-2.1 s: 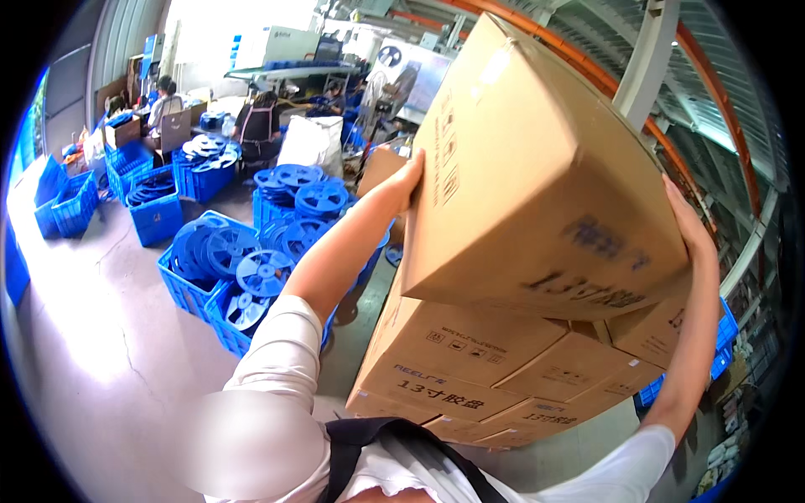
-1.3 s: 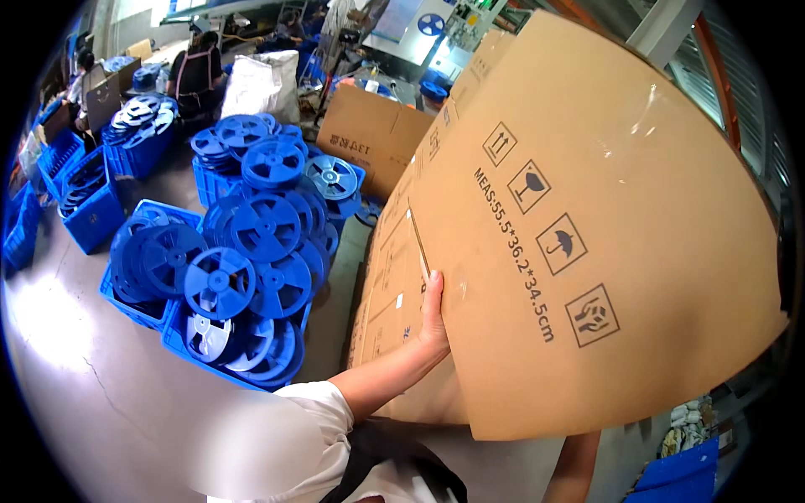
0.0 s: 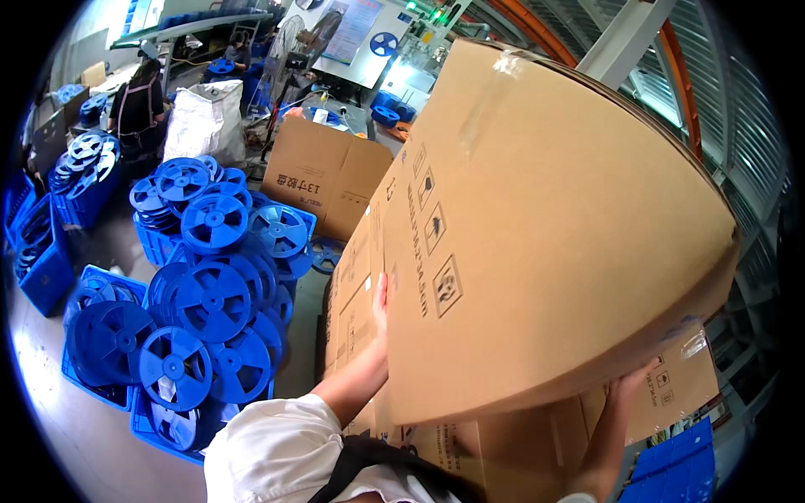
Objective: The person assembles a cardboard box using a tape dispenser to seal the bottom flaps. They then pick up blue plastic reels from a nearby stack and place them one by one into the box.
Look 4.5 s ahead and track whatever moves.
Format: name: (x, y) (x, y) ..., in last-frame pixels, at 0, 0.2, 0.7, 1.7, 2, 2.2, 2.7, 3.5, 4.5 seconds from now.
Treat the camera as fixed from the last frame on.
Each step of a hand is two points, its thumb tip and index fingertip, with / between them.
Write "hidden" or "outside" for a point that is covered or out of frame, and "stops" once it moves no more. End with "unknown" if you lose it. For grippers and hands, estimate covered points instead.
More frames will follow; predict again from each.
sealed cardboard box: (553, 233) (537, 218) (569, 242) (549, 227) (545, 224) (543, 240) (586, 270) (586, 270) hidden
left hand: (384, 275)/(413, 262) (389, 234)/(413, 228) (405, 208)/(428, 214) (447, 220)/(432, 207) (450, 224)/(434, 213) (447, 229)/(434, 215) (341, 369)/(326, 351) (382, 497)/(373, 490) (494, 468)/(488, 468)
right hand: (658, 357)/(647, 338) (635, 333)/(624, 318) (597, 339)/(600, 340) (606, 318)/(592, 301) (600, 324)/(590, 313) (596, 329)/(581, 311) (539, 386)/(553, 357) outside (572, 494)/(570, 495)

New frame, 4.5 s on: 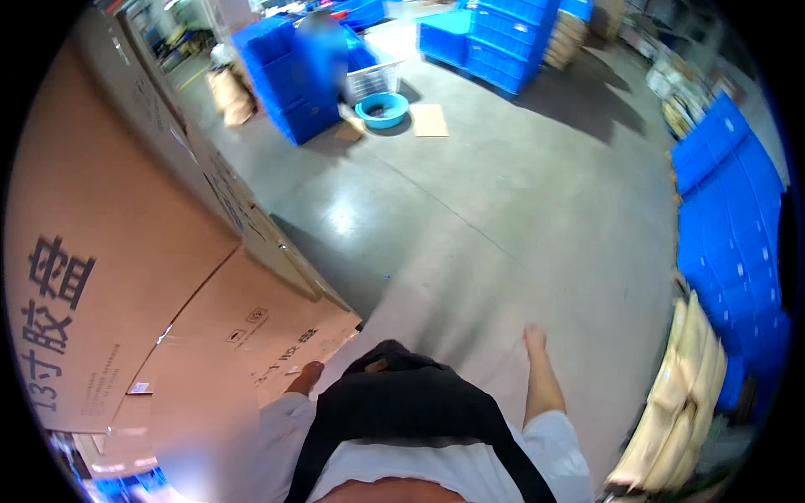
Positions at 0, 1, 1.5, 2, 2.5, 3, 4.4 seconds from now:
orange and blue tape dispenser: hidden hidden (113, 177) (113, 177) (113, 177) (113, 177) (133, 149)
left hand: (319, 374)/(320, 373) (298, 256)/(301, 263) (238, 170)/(239, 175) (188, 163)/(189, 169) (164, 197)/(167, 202) (122, 203)/(123, 211) (126, 197)/(125, 202)
right hand: (520, 328)/(519, 330) (375, 129)/(378, 130) (261, 131)/(261, 134) (218, 120)/(220, 121) (177, 136)/(179, 138) (149, 155)/(150, 156) (139, 151)/(139, 155)

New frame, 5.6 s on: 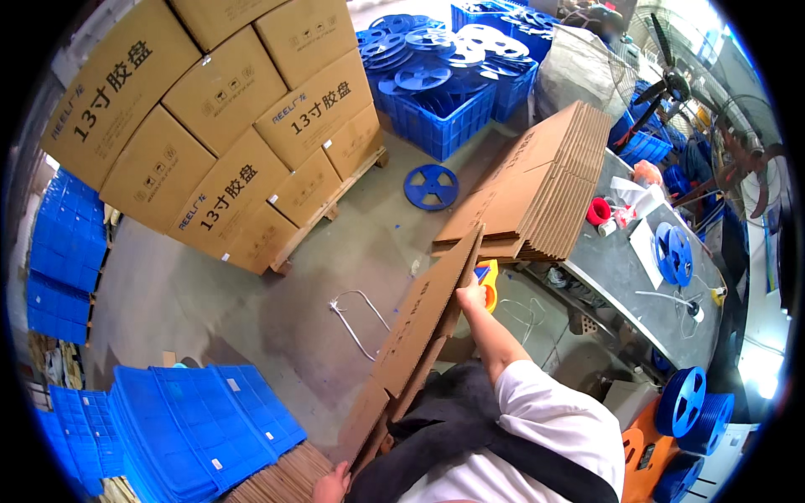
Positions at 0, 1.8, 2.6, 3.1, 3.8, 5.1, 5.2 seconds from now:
foldable empty cardboard box: (409, 346) (534, 393) (544, 384) (540, 385) (533, 384) stops
orange and blue tape dispenser: (485, 283) (572, 418) (617, 388) (590, 406) (553, 384) (543, 377) (542, 376)
left hand: (342, 476)/(336, 466) (462, 364)/(459, 351) (507, 322)/(501, 315) (521, 342)/(517, 330) (516, 334)/(510, 323) (497, 319)/(494, 312) (517, 328)/(514, 316)
right hand: (456, 293)/(471, 273) (552, 432)/(550, 424) (614, 396)/(627, 384) (573, 421)/(591, 405) (562, 387)/(562, 389) (547, 380)/(554, 382) (545, 379)/(553, 380)

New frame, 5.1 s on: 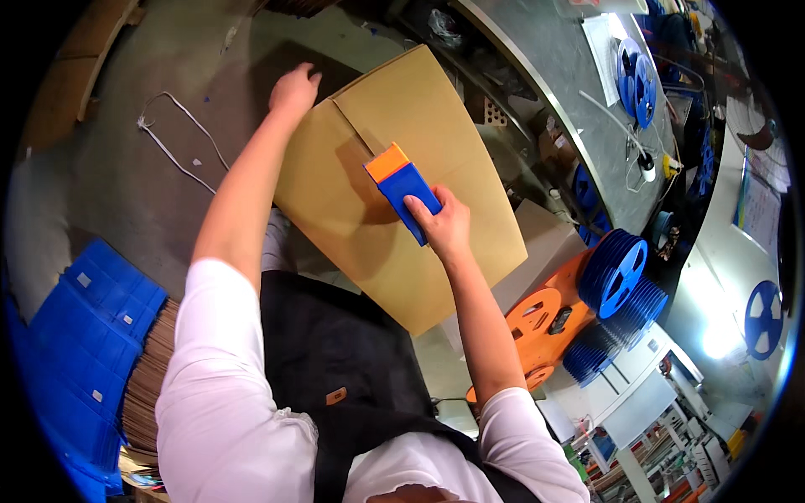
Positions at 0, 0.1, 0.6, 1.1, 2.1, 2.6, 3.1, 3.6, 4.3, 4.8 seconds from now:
foldable empty cardboard box: (402, 189) (393, 189) (384, 195) (379, 184) (377, 169) (379, 173) (341, 216) (520, 334) (412, 262) (473, 174)
orange and blue tape dispenser: (402, 189) (399, 186) (486, 333) (487, 347) (577, 128) (559, 37) stops
left hand: (321, 78)/(317, 68) (354, 91)/(351, 72) (337, 91)/(333, 54) (439, 240)/(465, 213) (432, 256)/(453, 235) (393, 182)/(424, 162) (276, 74)/(271, 72) (111, 182)/(163, 181) (357, 135)/(361, 139) (473, 73)/(452, 54)
right hand: (407, 197)/(425, 199) (403, 193)/(423, 196) (481, 336)/(495, 336) (479, 352)/(490, 353) (580, 160)/(596, 160) (447, 269)/(458, 282) (438, 314)/(428, 306) (434, 489)/(446, 472) (368, 399)/(361, 379) (404, 315)/(381, 297)

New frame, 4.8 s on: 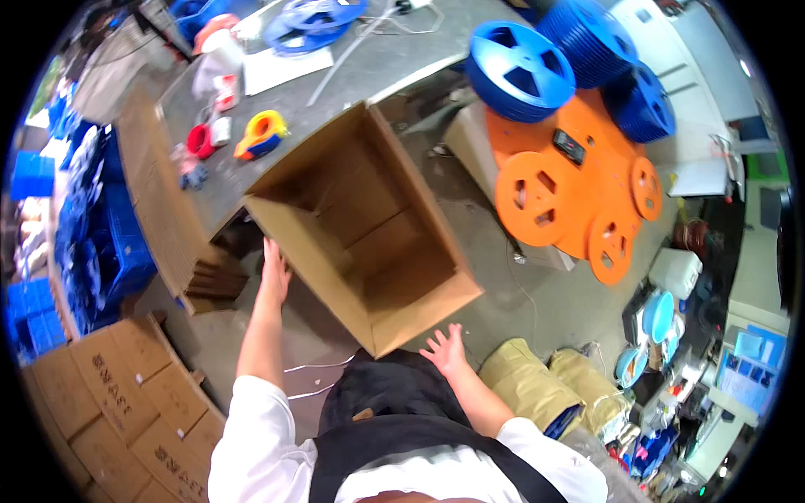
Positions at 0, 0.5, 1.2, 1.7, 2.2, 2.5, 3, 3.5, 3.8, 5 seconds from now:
foldable empty cardboard box: (362, 233) (375, 233) (387, 226) (388, 224) (466, 359) stops
stack of blue plastic reels: (521, 72) (521, 72) (520, 78) (536, 152) (510, 285) (521, 273) (548, 247) (574, 214) (573, 218) (581, 216)
blue plastic reel: hidden hidden hidden hidden hidden hidden hidden (434, 335) (430, 343) (515, 307)
left hand: (272, 241)/(269, 235) (320, 280)/(318, 268) (370, 330)/(334, 332) (391, 288)/(369, 274) (473, 309)/(439, 272) (529, 339)/(517, 287) (472, 351)/(484, 334) (420, 400)/(418, 373) (417, 396)/(405, 371) (495, 350)/(501, 333)
right hand: (460, 324)/(450, 326) (515, 166)/(524, 152) (506, 129)/(506, 118) (636, 136)/(613, 132) (641, 261)/(617, 257) (660, 253)/(634, 251) (639, 185)/(602, 192) (634, 185)/(615, 204) (658, 203)/(639, 220) (658, 169)/(638, 200)

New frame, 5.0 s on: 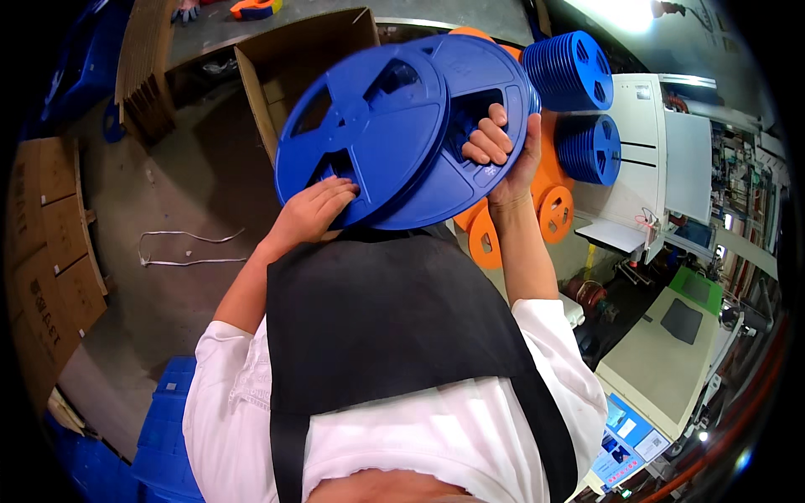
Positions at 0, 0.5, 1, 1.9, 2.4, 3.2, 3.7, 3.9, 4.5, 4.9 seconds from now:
foldable empty cardboard box: (302, 75) (302, 75) (302, 75) (302, 75) (319, 99) (259, 108) stops
stack of blue plastic reels: (459, 132) (437, 130) (444, 131) (448, 134) (457, 148) (429, 131) (425, 124) (414, 119) (467, 134) (456, 121)
blue plastic reel: (361, 135) (282, 125) (254, 129) (277, 107) (256, 132) (256, 132) (256, 132) (256, 132) hidden hidden
blue plastic reel: hidden hidden hidden hidden hidden hidden hidden hidden (303, 117) (249, 107)
left hand: (341, 216)/(350, 193) (220, 179)/(232, 166) (207, 188)/(225, 173) (292, 132)/(290, 123) (297, 149)/(277, 139) (394, 127)/(389, 128) (279, 185)/(267, 143) (335, 190)/(355, 160) (263, 190)/(273, 182) (297, 191)/(287, 174)
right hand: (538, 112)/(506, 119) (486, 118)/(467, 114) (521, 139)/(501, 130) (560, 164)/(528, 157) (553, 174)/(522, 167) (536, 160)/(493, 160) (550, 142)/(514, 139) (539, 107)/(495, 104) (552, 140)/(519, 131) (573, 156)/(541, 143)

